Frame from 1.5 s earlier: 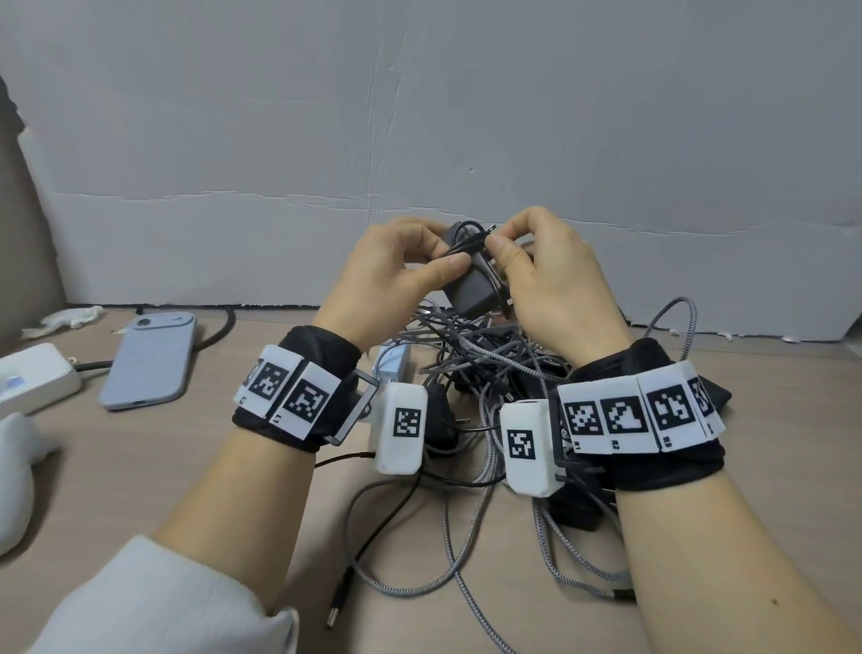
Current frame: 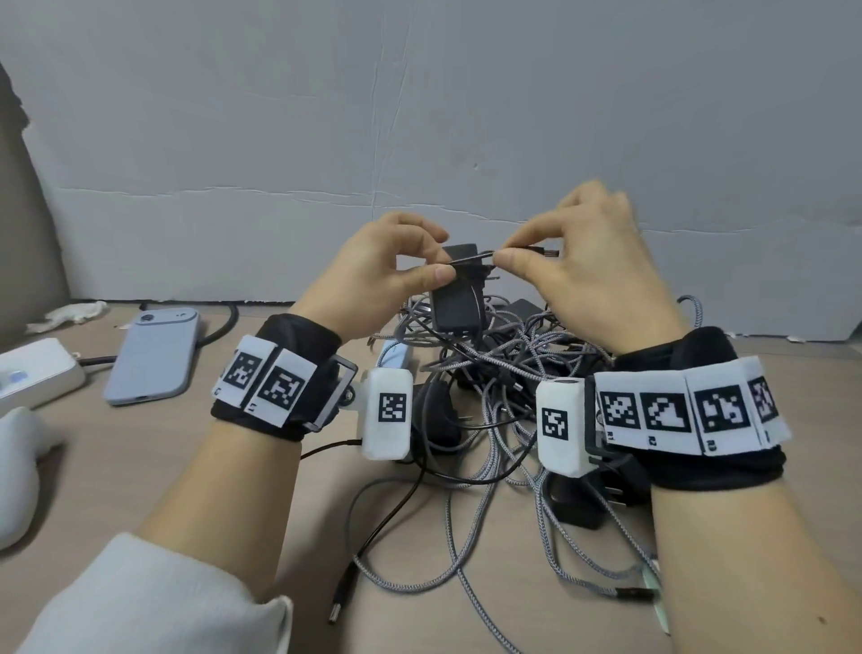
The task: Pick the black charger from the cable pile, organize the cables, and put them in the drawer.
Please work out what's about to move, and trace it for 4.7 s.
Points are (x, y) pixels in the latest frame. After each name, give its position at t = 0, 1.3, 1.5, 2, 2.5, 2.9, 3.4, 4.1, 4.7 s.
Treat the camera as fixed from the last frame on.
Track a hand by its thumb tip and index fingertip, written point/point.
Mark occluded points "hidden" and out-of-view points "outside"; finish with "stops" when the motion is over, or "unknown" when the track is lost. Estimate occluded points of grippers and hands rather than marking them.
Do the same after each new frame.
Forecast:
black charger with white label: (458, 290) (483, 300) (482, 302) (464, 260) (466, 273) (463, 270) (468, 262) (473, 275) (492, 288)
left hand: (451, 273)/(446, 275) (486, 270)/(485, 276) (490, 269)/(490, 270) (449, 226)/(451, 245) (467, 238)/(458, 255) (466, 249)/(453, 258) (473, 242)/(452, 247) (450, 254)/(455, 238) (464, 282)/(469, 238)
right hand: (493, 244)/(494, 250) (494, 235)/(503, 256) (497, 239)/(503, 266) (501, 263)/(498, 251) (458, 285)/(490, 266) (487, 260)/(481, 250) (487, 243)/(492, 242) (523, 215)/(529, 215) (511, 236)/(498, 248)

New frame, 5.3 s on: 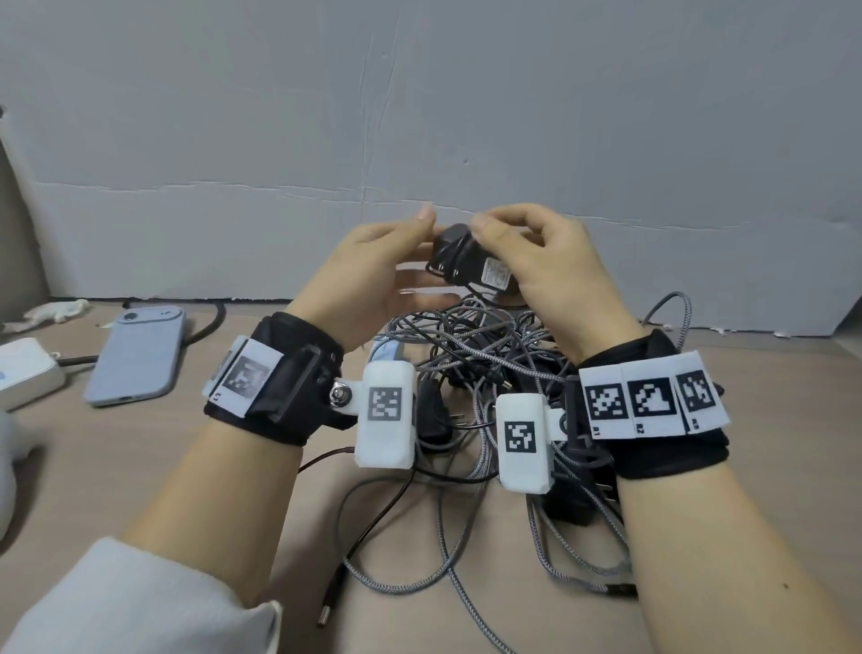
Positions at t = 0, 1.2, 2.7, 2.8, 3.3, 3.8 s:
black charger with white label: (474, 262) hidden outside outside outside hidden
left hand: (433, 224)/(456, 241) outside outside outside outside outside

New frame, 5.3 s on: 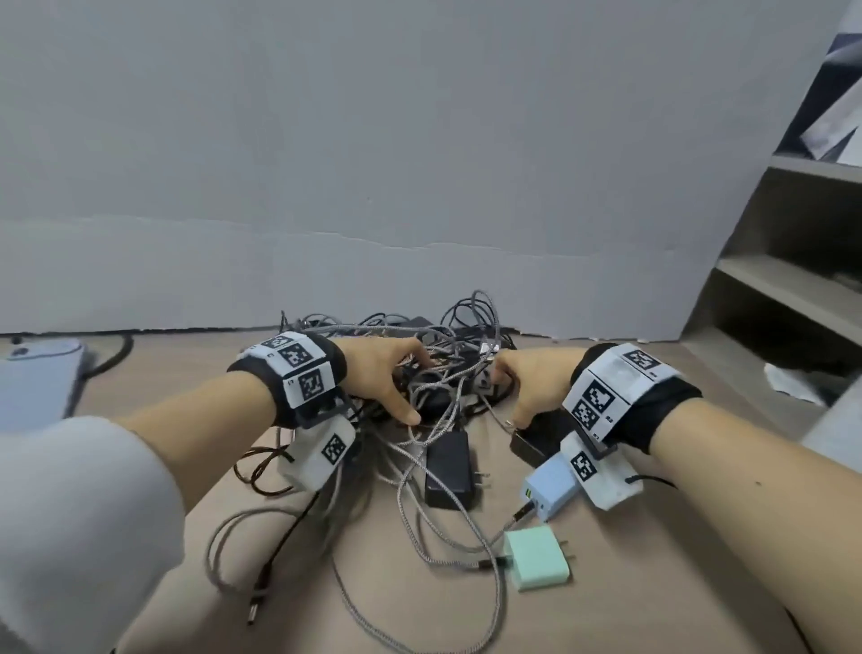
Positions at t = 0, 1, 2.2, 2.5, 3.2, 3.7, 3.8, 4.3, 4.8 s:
black two-prong charger with thin cord: (448, 469) (448, 469) (437, 264) (443, 260) (401, 265) (355, 165) (356, 142) (411, 307) (419, 287)
tangled pile of cables and chargers: (438, 384) (380, 366) (387, 384) (386, 376) (392, 378) (385, 369) (383, 367) (407, 379) (415, 375)
black power adapter block: hidden hidden (495, 222) (496, 231) (475, 244) (454, 330) (458, 324) (528, 359) (526, 373)
left hand: (417, 424)/(429, 368) (343, 306)/(345, 305) (433, 329)/(426, 332) (368, 325)/(402, 312) (439, 248)/(427, 246) (359, 97)/(375, 129) (363, 67)/(380, 100) (467, 269)/(460, 277) (399, 290)/(391, 296)
right hand: (514, 433)/(498, 386) (427, 434)/(427, 356) (469, 170)/(473, 217) (480, 179)/(480, 215) (464, 210)/(470, 232) (444, 309)/(463, 293) (442, 281)/(468, 289) (483, 182)/(487, 226) (534, 216)/(528, 244)

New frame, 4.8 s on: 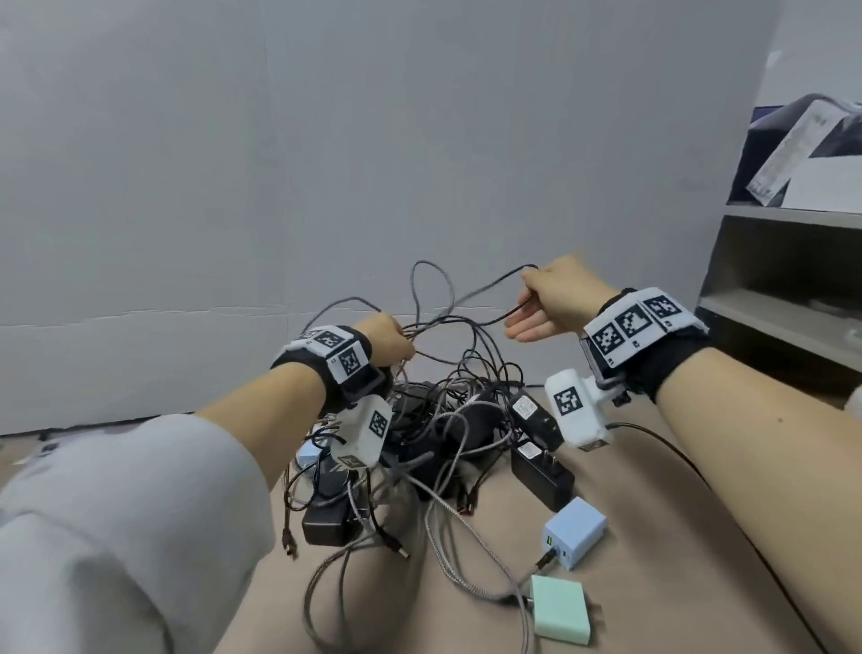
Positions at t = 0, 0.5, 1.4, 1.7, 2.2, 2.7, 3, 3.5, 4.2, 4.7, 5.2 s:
black two-prong charger with thin cord: (430, 351) (436, 331) (363, 200) (377, 297) (394, 321) (409, 344) (391, 328) (380, 223) (370, 408) (404, 335) (403, 307)
tangled pile of cables and chargers: (431, 434) (425, 437) (390, 429) (410, 426) (428, 433) stops
black power adapter block: (536, 422) (581, 460) stops
left hand: (408, 354)/(400, 360) (500, 287)/(496, 274) (359, 134)/(382, 140) (432, 238)/(434, 237) (429, 363)/(427, 356) (489, 306)/(480, 291) (436, 266)/(431, 297) (385, 140)/(401, 173) (415, 380)/(409, 404) (449, 295)/(460, 274) (438, 261)/(440, 273)
right hand: (524, 278)/(522, 302) (509, 214)/(507, 228) (433, 286)/(433, 288) (460, 220)/(460, 224) (481, 241)/(475, 243) (461, 215)/(445, 197) (488, 226)/(500, 188) (393, 333)/(392, 339) (457, 376)/(461, 396) (564, 325)/(552, 323) (630, 292)/(620, 294)

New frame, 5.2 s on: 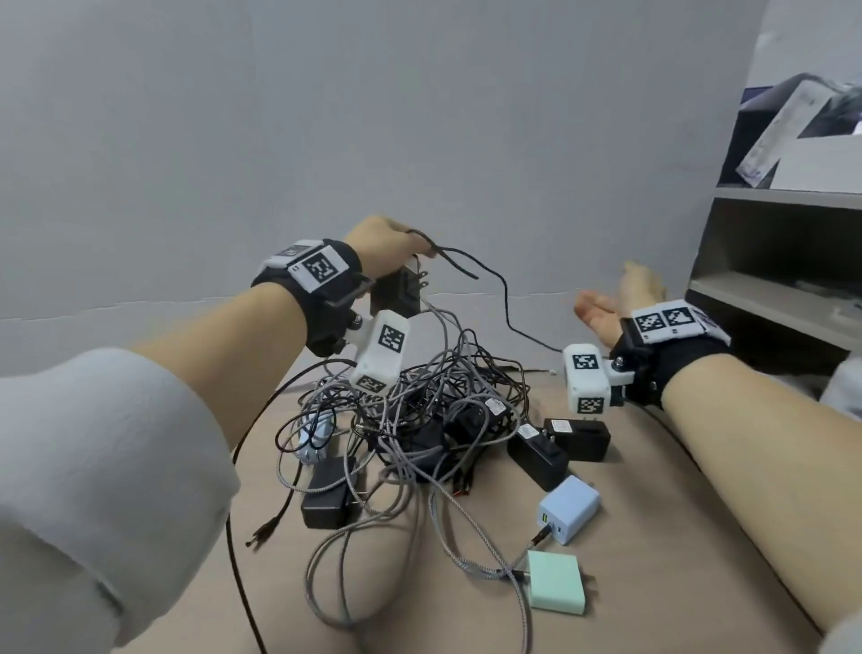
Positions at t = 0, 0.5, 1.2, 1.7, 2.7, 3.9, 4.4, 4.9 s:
black two-prong charger with thin cord: (396, 291) (403, 318) (408, 287) (421, 323) (342, 325) (373, 339) (386, 347) (387, 336)
left hand: (430, 246)/(432, 257) (457, 297)/(450, 289) (425, 230)/(427, 241) (467, 253)/(445, 261) (349, 316)/(345, 320) (372, 332)/(369, 334) (370, 341)/(385, 347) (363, 330)/(388, 332)
right hand: (620, 274)/(610, 277) (428, 267)/(449, 273) (486, 313)/(530, 287) (442, 272)/(438, 276) (439, 329)/(438, 330) (436, 323)/(419, 320) (428, 306)/(417, 308) (419, 325)/(410, 330)

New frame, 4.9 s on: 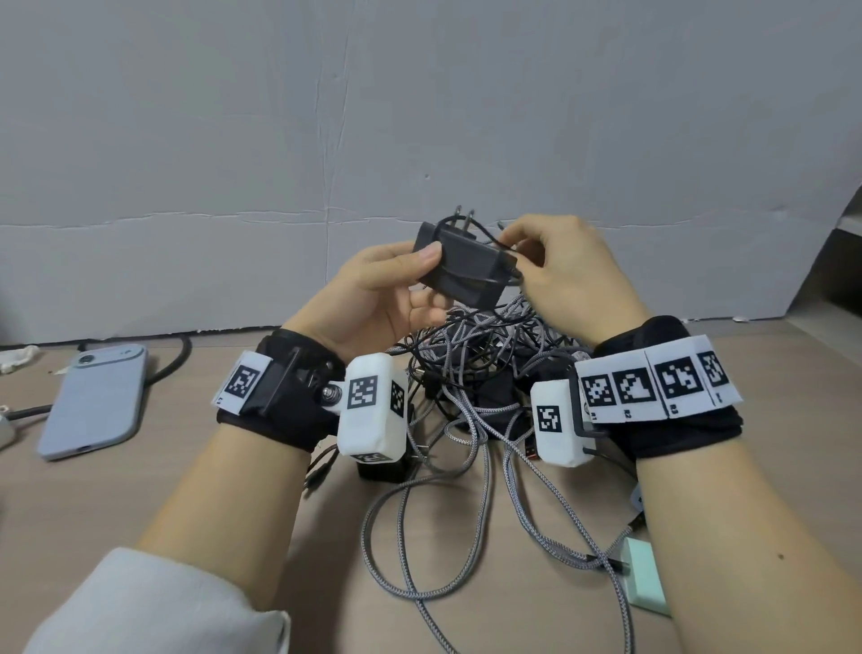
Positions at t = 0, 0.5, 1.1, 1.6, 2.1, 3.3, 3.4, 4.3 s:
black two-prong charger with thin cord: (465, 266) (454, 230) (449, 296) (448, 315) (463, 239) (476, 313) (478, 313) (470, 245)
left hand: (439, 255)/(467, 261) (443, 235)/(439, 239) (446, 287)/(436, 281) (437, 301)/(447, 306) (436, 234)/(471, 239) (463, 306)/(467, 300) (463, 303)/(467, 297) (446, 245)/(447, 236)
right hand: (503, 254)/(493, 260) (458, 340)/(452, 312) (478, 282)/(466, 273) (492, 259)/(495, 275) (465, 280)/(451, 285) (505, 250)/(500, 253) (501, 250)/(498, 259) (468, 316)/(468, 328)

